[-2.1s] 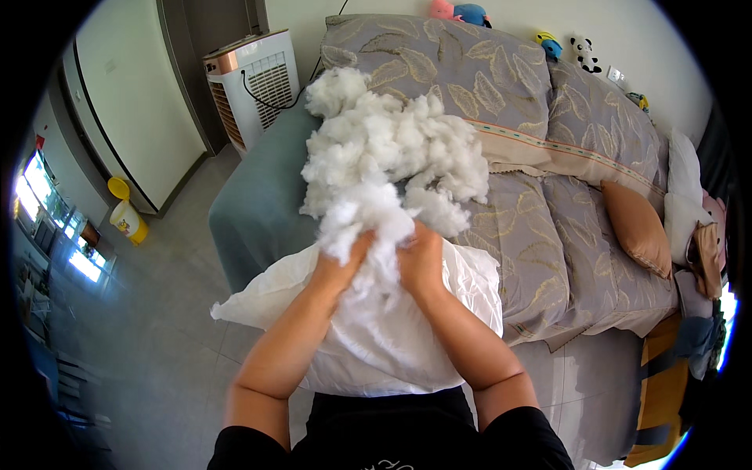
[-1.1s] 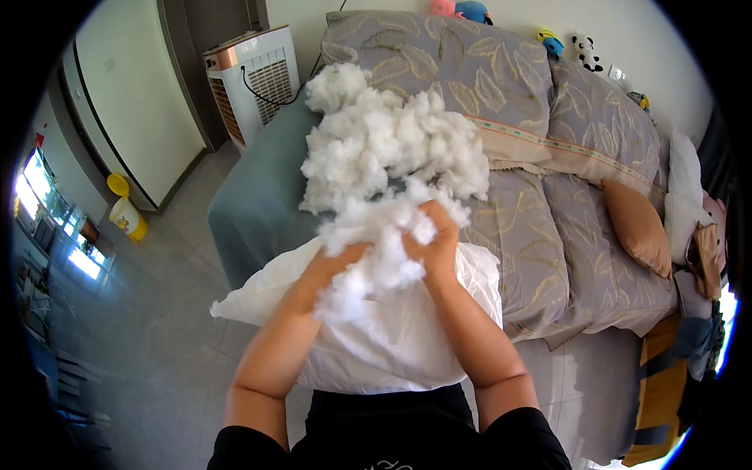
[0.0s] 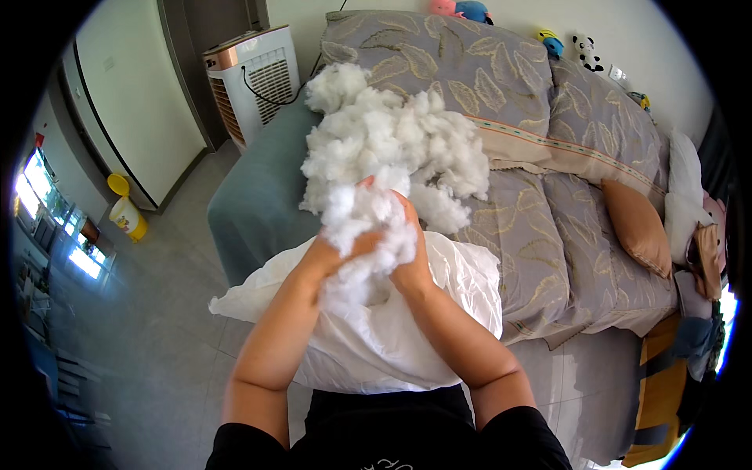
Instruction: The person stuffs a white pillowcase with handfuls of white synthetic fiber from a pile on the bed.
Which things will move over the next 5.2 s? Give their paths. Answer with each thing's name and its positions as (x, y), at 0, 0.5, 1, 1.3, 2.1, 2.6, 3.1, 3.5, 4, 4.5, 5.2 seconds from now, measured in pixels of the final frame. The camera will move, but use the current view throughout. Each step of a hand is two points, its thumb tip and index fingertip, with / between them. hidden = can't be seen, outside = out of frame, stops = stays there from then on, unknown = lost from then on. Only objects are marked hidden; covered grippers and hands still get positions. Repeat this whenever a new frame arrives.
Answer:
clump of white fiber: (367, 235) (353, 242) (352, 227) (323, 218) (347, 225) (343, 223) (341, 218) (308, 211) (339, 210) (308, 238) (333, 252)
left hand: (390, 233)/(370, 195) (365, 236)/(368, 212) (355, 217)/(359, 208) (334, 198)/(334, 200) (361, 220)/(357, 193) (341, 224)/(336, 195) (330, 214)/(332, 202) (333, 216)/(335, 206) (312, 218)/(309, 197) (312, 215)/(318, 211) (332, 231)/(342, 219)
right hand: (378, 229)/(386, 191) (382, 242)/(381, 203) (371, 237)/(375, 207) (399, 224)/(412, 194) (381, 244)/(377, 194) (386, 233)/(396, 199) (390, 224)/(409, 184) (422, 207)/(430, 189) (435, 201)/(422, 186) (367, 287)/(351, 267) (394, 288)/(393, 271)

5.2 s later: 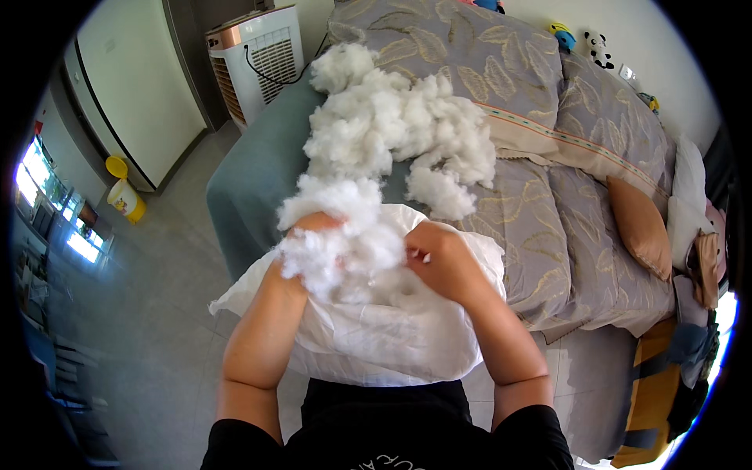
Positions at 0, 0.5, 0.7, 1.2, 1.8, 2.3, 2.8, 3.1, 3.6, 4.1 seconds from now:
clump of white fiber: (338, 235) (347, 233) (346, 229) (353, 221) (392, 220) (432, 195) (406, 206) (366, 278) hidden hidden
left hand: (339, 213)/(349, 201) (340, 212)/(355, 201) (337, 222)/(347, 208) (352, 204)/(348, 183) (367, 227)/(362, 184) (344, 204)/(339, 179) (359, 233)/(356, 187) (325, 322)/(329, 293) (347, 292)/(345, 290) (354, 265)/(350, 262)
right hand: (401, 275)/(401, 258) (403, 252)/(396, 216) (433, 222)/(432, 190) (426, 215)/(425, 196) (410, 206)/(413, 176) (435, 203)/(439, 179) (408, 210)/(417, 185) (399, 293)/(375, 260) (351, 328)/(327, 311) (377, 297)/(369, 287)

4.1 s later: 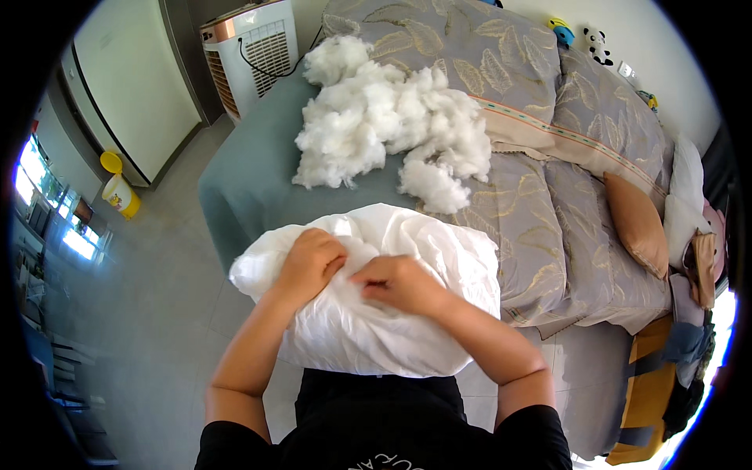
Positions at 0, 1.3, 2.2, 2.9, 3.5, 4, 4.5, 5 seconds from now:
white pillowcase: (376, 300) (388, 284) (373, 299) stops
clump of white fiber: (435, 186) (435, 186) (345, 177) (371, 193) (382, 201) (386, 192) (397, 208) (401, 203)
left hand: (344, 259)/(340, 256) (412, 274)/(414, 252) (340, 173)/(338, 159) (338, 174)/(356, 184) (335, 172)/(349, 194) (307, 155)/(317, 159) (318, 158)/(347, 162) (320, 154)/(332, 197)
right hand: (367, 292)/(359, 281) (406, 223)/(407, 209) (400, 217)/(394, 187) (418, 185)/(422, 173) (430, 197)/(433, 184) (423, 194)/(436, 174) (416, 202)/(433, 182) (409, 204)/(415, 180)

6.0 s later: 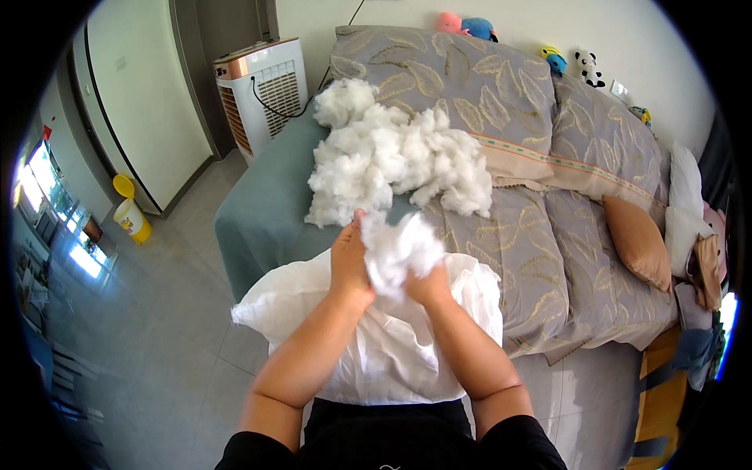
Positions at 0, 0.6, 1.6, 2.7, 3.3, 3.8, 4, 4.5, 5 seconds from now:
clump of white fiber: (399, 249) (427, 242) (389, 208) (410, 264) (410, 252) (426, 218) (422, 222) (424, 237) (405, 241)
left hand: (357, 212)/(375, 216) (380, 213)/(380, 242) (392, 222)/(386, 206) (388, 249)/(376, 220) (382, 252)/(380, 242) (381, 234)/(376, 216) (372, 227)/(367, 216) (363, 222)/(358, 214) (371, 221)/(368, 219)
right hand: (401, 258)/(395, 243) (419, 252)/(432, 216) (371, 261)/(383, 206) (409, 237)/(411, 224) (415, 229)/(415, 215) (464, 205)/(478, 190) (436, 231)/(442, 201) (436, 239)/(441, 215) (419, 248)/(430, 230)

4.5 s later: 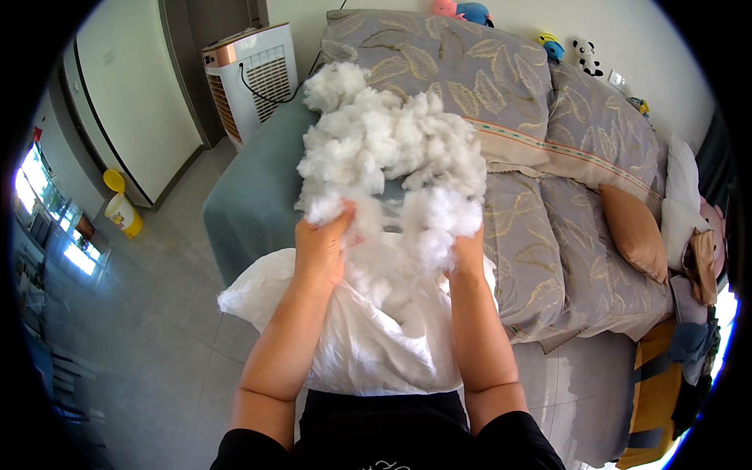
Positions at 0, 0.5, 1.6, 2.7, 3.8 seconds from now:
white pillowcase: (374, 320) (374, 320) (374, 320) (377, 318) (372, 303)
clump of white fiber: (417, 223) (397, 228) (398, 211) (413, 295) hidden
left hand: (353, 208)/(348, 200) (361, 207)/(358, 205) (394, 257)/(359, 183) (391, 308)/(405, 281) (351, 260)/(331, 225)
right hand: (430, 225)/(435, 201) (412, 235)/(423, 216) (407, 239)/(423, 198) (445, 315)/(448, 306) (378, 294)/(380, 280)

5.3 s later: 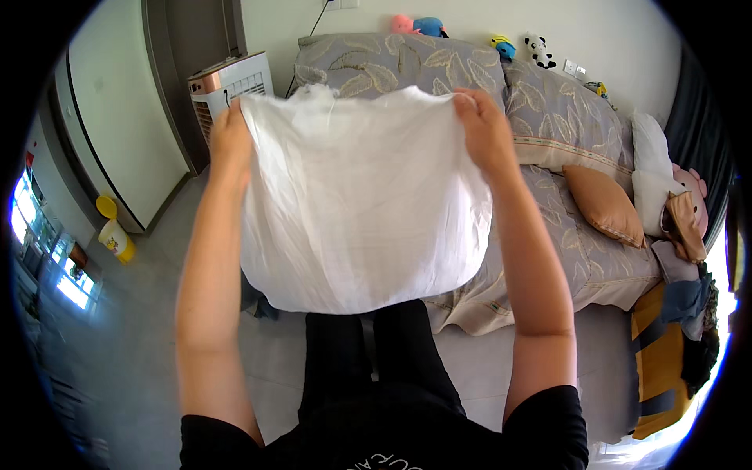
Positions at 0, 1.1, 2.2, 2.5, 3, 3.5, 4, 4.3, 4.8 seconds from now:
white pillowcase: (364, 202) (378, 313) (374, 280) (371, 266) (359, 286) (366, 274) (359, 252) (363, 240) (364, 239)
left hand: (235, 100)/(254, 109) (385, 327)/(392, 322) (353, 265)/(356, 260) (349, 238)/(350, 229) (321, 225)/(329, 222) (343, 228)/(355, 211) (358, 249)/(360, 246) (379, 257)/(384, 243) (356, 229)/(368, 219)
right hand: (459, 97)/(458, 97) (415, 322)/(419, 321) (384, 272)/(388, 259) (384, 247)/(387, 239) (377, 326)/(376, 263) (381, 289)/(379, 252) (393, 265)/(388, 255) (395, 244)/(393, 235) (408, 257)/(405, 245)

